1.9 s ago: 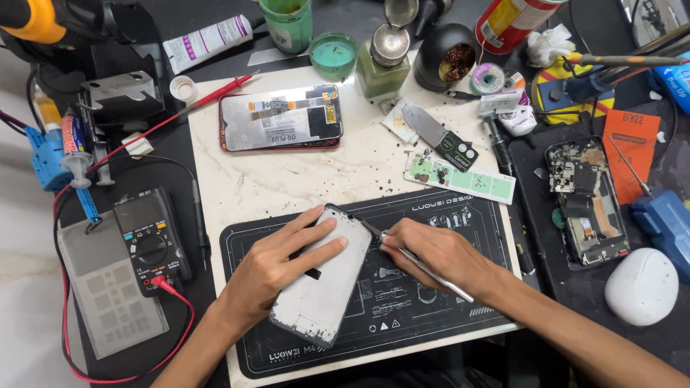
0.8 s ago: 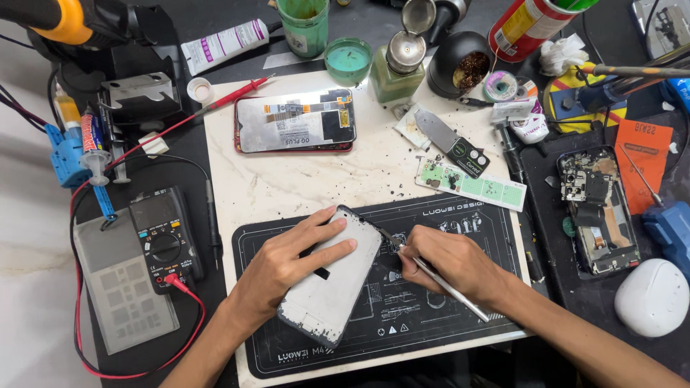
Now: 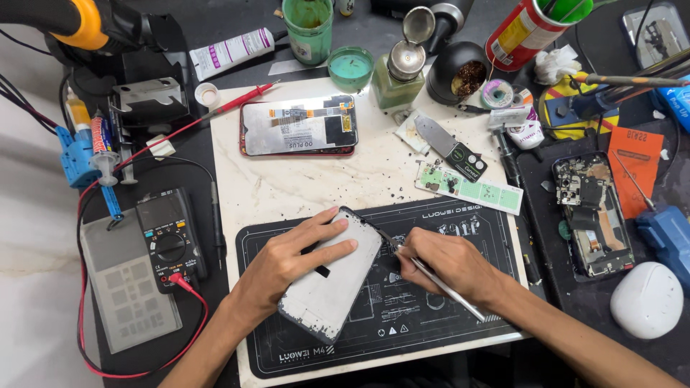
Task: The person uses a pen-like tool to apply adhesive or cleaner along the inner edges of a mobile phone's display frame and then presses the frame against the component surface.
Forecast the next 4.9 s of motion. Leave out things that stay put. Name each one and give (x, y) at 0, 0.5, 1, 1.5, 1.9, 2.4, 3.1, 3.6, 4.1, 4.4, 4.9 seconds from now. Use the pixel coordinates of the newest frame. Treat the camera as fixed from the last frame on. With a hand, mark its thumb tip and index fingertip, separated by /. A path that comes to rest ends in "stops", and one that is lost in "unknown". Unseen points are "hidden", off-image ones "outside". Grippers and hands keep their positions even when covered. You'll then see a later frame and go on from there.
silver pen-like blade tool: (431, 276) (429, 273) (430, 273) (427, 271) (424, 273) (422, 268) (430, 273) (426, 271) (422, 268) stops
right hand: (400, 267)/(409, 257) (399, 264)/(406, 253) (397, 265)/(405, 253) (395, 261)/(404, 250) (397, 264)/(402, 252) (394, 257)/(401, 249) (396, 262)/(401, 251) (394, 262)/(400, 251) (391, 258)/(397, 248) stops

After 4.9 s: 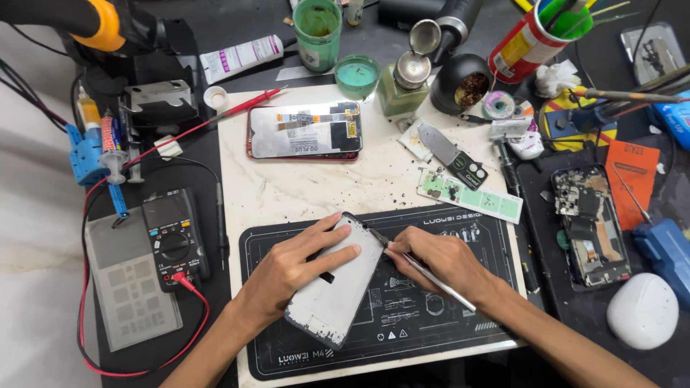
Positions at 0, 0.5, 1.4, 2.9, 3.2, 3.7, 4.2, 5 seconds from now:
grey phone display frame with black edges: (337, 279) (345, 289) (344, 298) stops
silver pen-like blade tool: (423, 269) (431, 248) (408, 250) (433, 238) (445, 232) (446, 231) (421, 249) (390, 257)
left hand: (330, 278)/(357, 247) (338, 273)/(363, 252) (337, 276)/(359, 259) (339, 277)/(361, 261) (340, 277)/(362, 263) (340, 278)/(362, 263) (339, 279)/(362, 262) (338, 279)/(356, 260)
right hand: (394, 261)/(399, 249) (394, 248)/(390, 224) (382, 238)/(386, 226) (408, 217)/(412, 209) (419, 211)/(427, 205) (416, 199)/(427, 198) (383, 246)/(385, 231) (374, 248)/(381, 236)

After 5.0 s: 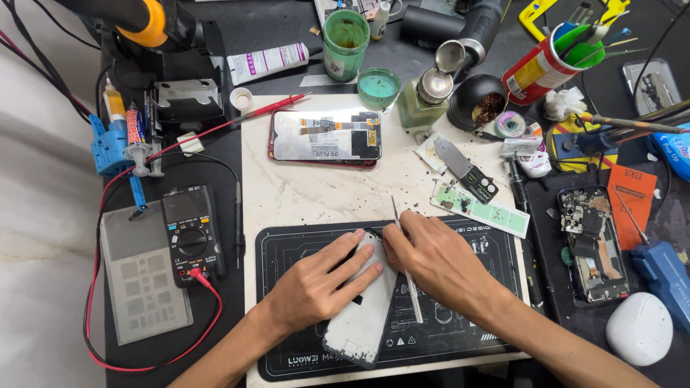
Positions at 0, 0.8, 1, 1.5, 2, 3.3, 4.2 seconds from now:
silver pen-like blade tool: (406, 262) (426, 246) (426, 244) (427, 240) (442, 226) (423, 264) (416, 253)
right hand: (391, 253)/(398, 241) (401, 253)/(406, 238) (400, 254)/(405, 240) (397, 248)/(401, 241) (403, 228)/(407, 232) (399, 251)/(400, 238) (400, 255)/(399, 237)

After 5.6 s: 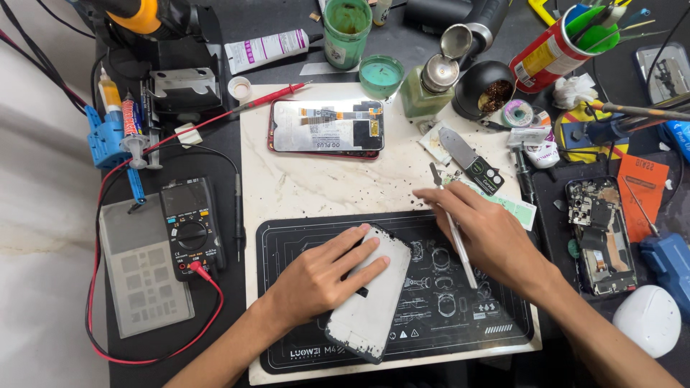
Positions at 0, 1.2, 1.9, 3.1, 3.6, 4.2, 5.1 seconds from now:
grey phone display frame with black edges: (368, 294) (371, 291) (375, 285) (401, 278) (405, 277) stops
silver pen-like blade tool: (453, 226) (475, 302) (466, 297) (453, 303) stops
left hand: (361, 273)/(386, 257) (346, 268)/(381, 243) (341, 274)/(378, 239) (394, 328)/(393, 262) (390, 322)/(395, 259) (388, 320)/(394, 261) (387, 324)/(385, 274)
right hand: (432, 218)/(421, 194) (451, 284)/(441, 264) (442, 278)/(447, 265) (426, 289)/(436, 279) (424, 285)/(434, 277) stops

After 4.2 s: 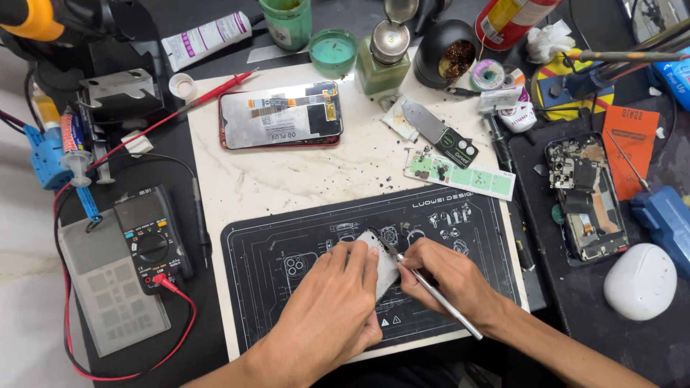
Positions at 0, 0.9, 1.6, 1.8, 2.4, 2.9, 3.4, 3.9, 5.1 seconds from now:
left hand: (363, 315)/(366, 253) (363, 319)/(358, 268) (366, 323)/(349, 285) (368, 326)/(349, 287) (368, 327)/(348, 288) (374, 321)/(355, 270) (382, 327)/(355, 279) (375, 318)/(355, 271) (374, 321)/(357, 268)
right hand: (401, 275)/(410, 265) (398, 273)/(408, 264) (401, 275)/(415, 270) (403, 275)/(417, 272) (404, 276)/(417, 271) (410, 261)/(416, 247) (403, 276)/(414, 269) (411, 268)/(423, 261) (402, 271)/(404, 258)

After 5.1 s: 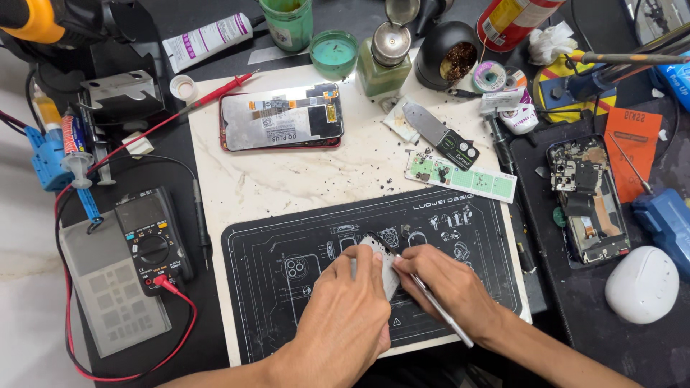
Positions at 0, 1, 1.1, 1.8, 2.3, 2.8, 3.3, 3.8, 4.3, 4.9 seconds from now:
left hand: (372, 325)/(354, 272) (372, 327)/(355, 258) (369, 328)/(345, 278) (366, 323)/(349, 267) (359, 328)/(358, 256) (360, 327)/(347, 264) (361, 331)/(341, 278) (359, 329)/(336, 286) (358, 333)/(332, 296) (359, 329)/(340, 288)
right hand: (400, 274)/(402, 262) (401, 285)/(406, 272) (402, 285)/(409, 271) (400, 289)/(403, 276) (397, 289)/(403, 274) (398, 270)/(400, 256) (402, 284)/(409, 272) (399, 281)/(403, 268) (394, 275)/(400, 261) (390, 274)/(397, 261)

